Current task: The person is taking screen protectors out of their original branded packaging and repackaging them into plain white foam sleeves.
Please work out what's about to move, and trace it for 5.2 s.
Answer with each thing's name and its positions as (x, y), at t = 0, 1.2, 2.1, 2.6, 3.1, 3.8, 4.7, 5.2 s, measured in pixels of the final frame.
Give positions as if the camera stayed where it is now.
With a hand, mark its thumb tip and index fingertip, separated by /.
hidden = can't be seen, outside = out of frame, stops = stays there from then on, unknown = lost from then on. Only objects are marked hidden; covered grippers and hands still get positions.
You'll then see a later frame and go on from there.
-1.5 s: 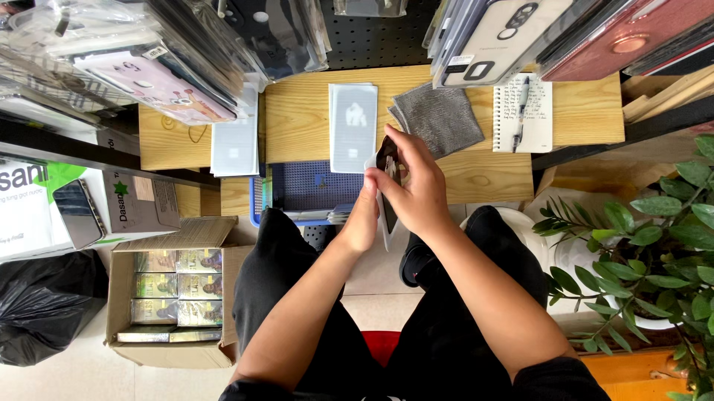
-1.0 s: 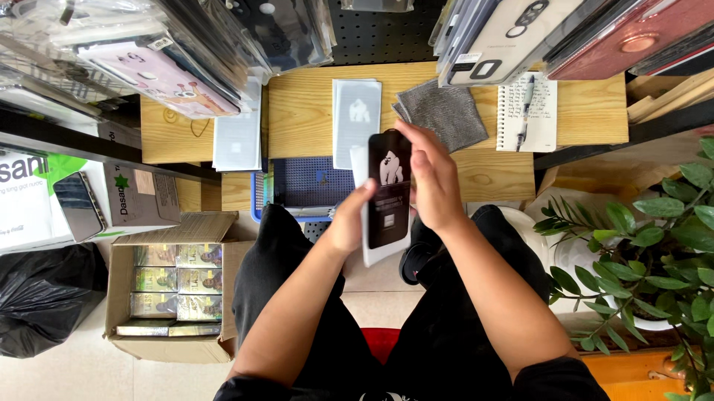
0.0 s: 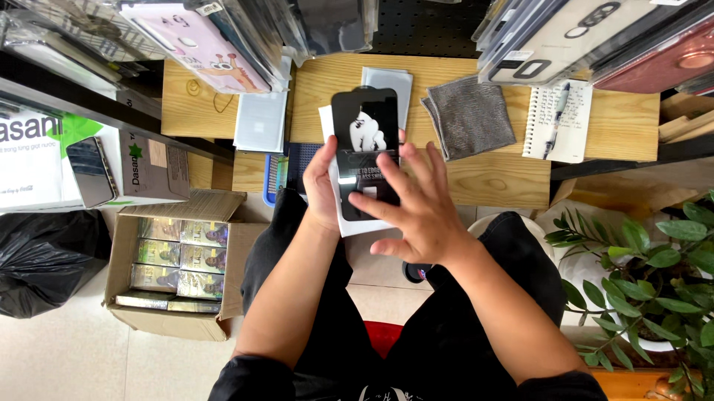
black glass screen protector: (367, 154) (419, 207) (526, 162) (525, 168) (485, 162) hidden hidden hidden
white foam sleeve: (351, 195) (390, 227) (405, 235) (409, 243) (432, 244) (395, 167) (397, 167) (401, 155)
left hand: (333, 131)/(391, 124) (404, 168)/(451, 207) (427, 220)/(426, 213) (433, 234)/(406, 228) (441, 228)/(447, 221) (385, 155)/(383, 145) (392, 160)/(365, 167) (389, 163)/(358, 150)
right hand: (370, 254)/(348, 202) (488, 166)/(462, 108) (633, 124)/(561, 84) (625, 130)/(552, 88) (563, 122)/(495, 110) (412, 175)/(404, 140) (426, 160)/(436, 170) (424, 161)/(443, 156)

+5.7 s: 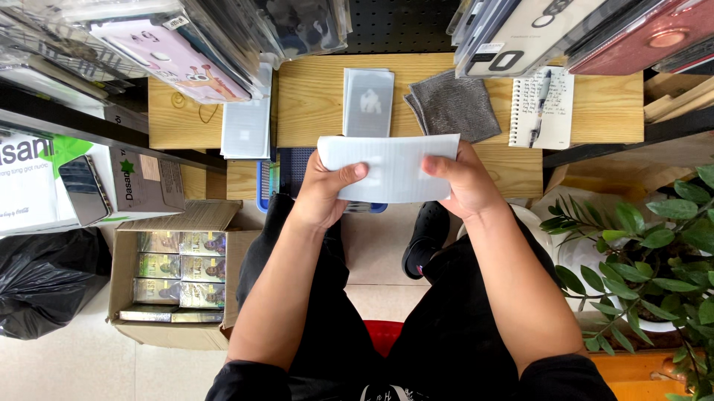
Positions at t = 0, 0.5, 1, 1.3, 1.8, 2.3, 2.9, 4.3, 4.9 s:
white foam sleeve: (388, 168) (385, 167) (379, 159) (381, 148) (387, 144) (374, 145) (368, 151) (247, 123) (254, 110)
left hand: (366, 168)/(363, 147) (366, 163)/(362, 144) (362, 147)/(353, 139) (329, 133)/(331, 141) (337, 137)/(335, 139) (363, 150)/(329, 145) (356, 148)/(324, 159) (220, 119)/(212, 108) (277, 133)/(239, 108)
right hand: (417, 162)/(414, 148) (416, 159)/(415, 147) (409, 149)/(406, 142) (418, 139)/(412, 136) (425, 132)/(424, 133) (407, 144)/(411, 139) (407, 146)/(412, 147) (373, 171)/(371, 166) (371, 175)/(369, 168)

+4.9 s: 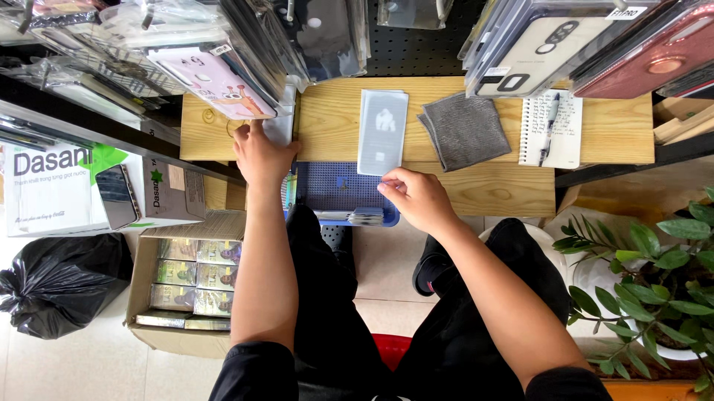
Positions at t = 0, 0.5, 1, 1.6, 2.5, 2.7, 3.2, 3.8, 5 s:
white foam sleeve: (277, 126) (269, 142) stops
white foam sleeve: (383, 133) (383, 133) (383, 128) (434, 100) (392, 118) (356, 147) (364, 161) (364, 167) (424, 253)
black glass screen protector: hidden hidden hidden hidden hidden hidden hidden (363, 98) (509, 157)
left hand: (296, 147)/(262, 124) (326, 154)/(289, 116) (388, 183)/(359, 164) (403, 187)/(372, 159) (367, 135)/(370, 125) (342, 123)/(376, 122) (331, 133)/(393, 138) (328, 134)/(396, 147) (422, 210)/(469, 247)
right hand: (384, 188)/(381, 182) (382, 175)/(405, 159) (390, 164)/(393, 160) (444, 142)/(439, 140) (418, 163)/(411, 160) (387, 185)/(382, 186) (368, 210)/(366, 206) (367, 216)/(366, 216) (591, 122)/(558, 86)

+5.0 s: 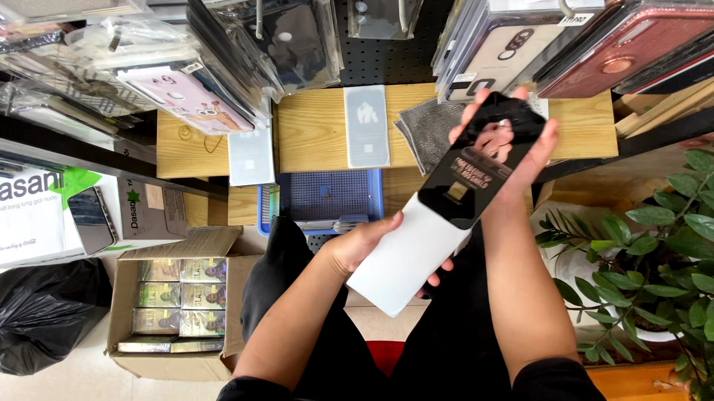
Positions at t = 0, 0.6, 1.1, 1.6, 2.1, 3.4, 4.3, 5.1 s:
white foam sleeve: (406, 256) (378, 241) (369, 228) (364, 220) (361, 199) (352, 189) (310, 160) (311, 161)
black glass screen protector: (482, 158) (399, 208) (385, 204) (377, 196) (370, 190) (365, 188) (324, 169) (323, 172)
left hand: (402, 214)/(450, 247) (362, 171)/(429, 202) (353, 162)/(418, 190) (349, 164)/(404, 178) (341, 162)/(387, 167) (342, 155)/(387, 159) (287, 151)/(344, 138) (284, 147)/(342, 137)
right hand: (554, 121)/(522, 88) (443, 147)/(416, 129) (439, 152)/(413, 135) (400, 187)/(393, 134) (382, 195)/(370, 150) (384, 187)/(385, 134) (336, 267)/(313, 230) (361, 223)/(350, 177)

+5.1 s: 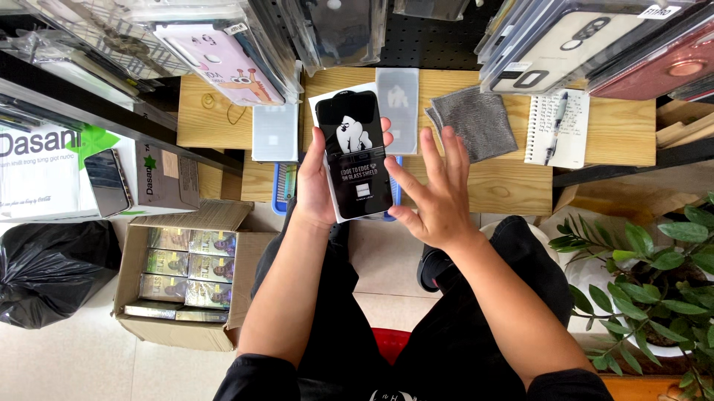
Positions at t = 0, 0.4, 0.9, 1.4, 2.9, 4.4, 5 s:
white foam sleeve: (344, 143) (364, 160) (383, 176) (383, 178) (387, 171) (382, 168) (353, 147)
black glass screen protector: (355, 155) (373, 164) (392, 181) (396, 184) (392, 182) (389, 184) (363, 166)
left hand: (318, 125)/(379, 120) (331, 121)/(398, 128) (371, 143)/(419, 155) (368, 136)/(416, 155) (362, 142)/(404, 142) (367, 133)/(419, 147) (335, 128)/(386, 129)
right hand: (390, 212)/(383, 163) (371, 245)/(347, 205) (421, 189)/(421, 130) (384, 221)/(367, 174) (409, 196)/(414, 134) (423, 184)/(421, 127) (402, 211)/(387, 157)

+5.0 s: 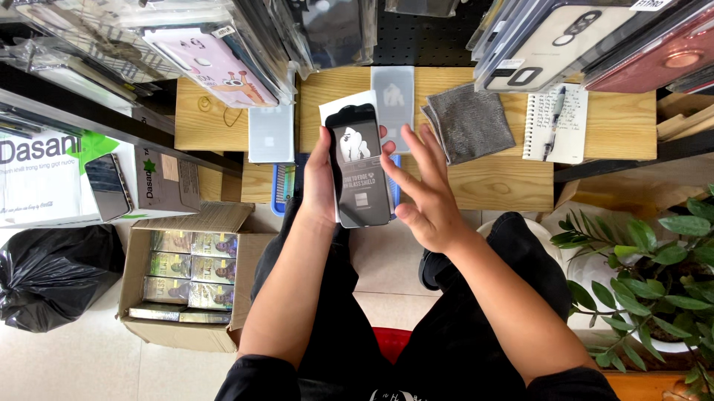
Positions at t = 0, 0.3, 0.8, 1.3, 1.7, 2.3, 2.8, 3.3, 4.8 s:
white foam sleeve: (347, 147) (344, 145) (335, 148) (339, 153) (338, 156) (332, 153) (341, 164) (383, 176) (408, 164)
black glass screen protector: (358, 166) (354, 165) (340, 152) (346, 156) (344, 156) (341, 157) (359, 158) (400, 193) (419, 185)
left hand: (328, 129)/(380, 129) (321, 130)/(377, 126) (297, 132)/(333, 106) (297, 138)/(339, 117) (297, 138)/(340, 118) (290, 137)/(334, 118) (329, 130)/(327, 113) (414, 199)/(392, 112) (432, 222)/(397, 125)
right hand: (396, 211)/(380, 157) (393, 222)/(378, 166) (392, 222)/(386, 167) (364, 248)/(355, 197) (390, 222)/(380, 175) (369, 245)/(358, 199) (390, 244)/(367, 199) (432, 232)/(391, 181) (421, 181)/(422, 126)

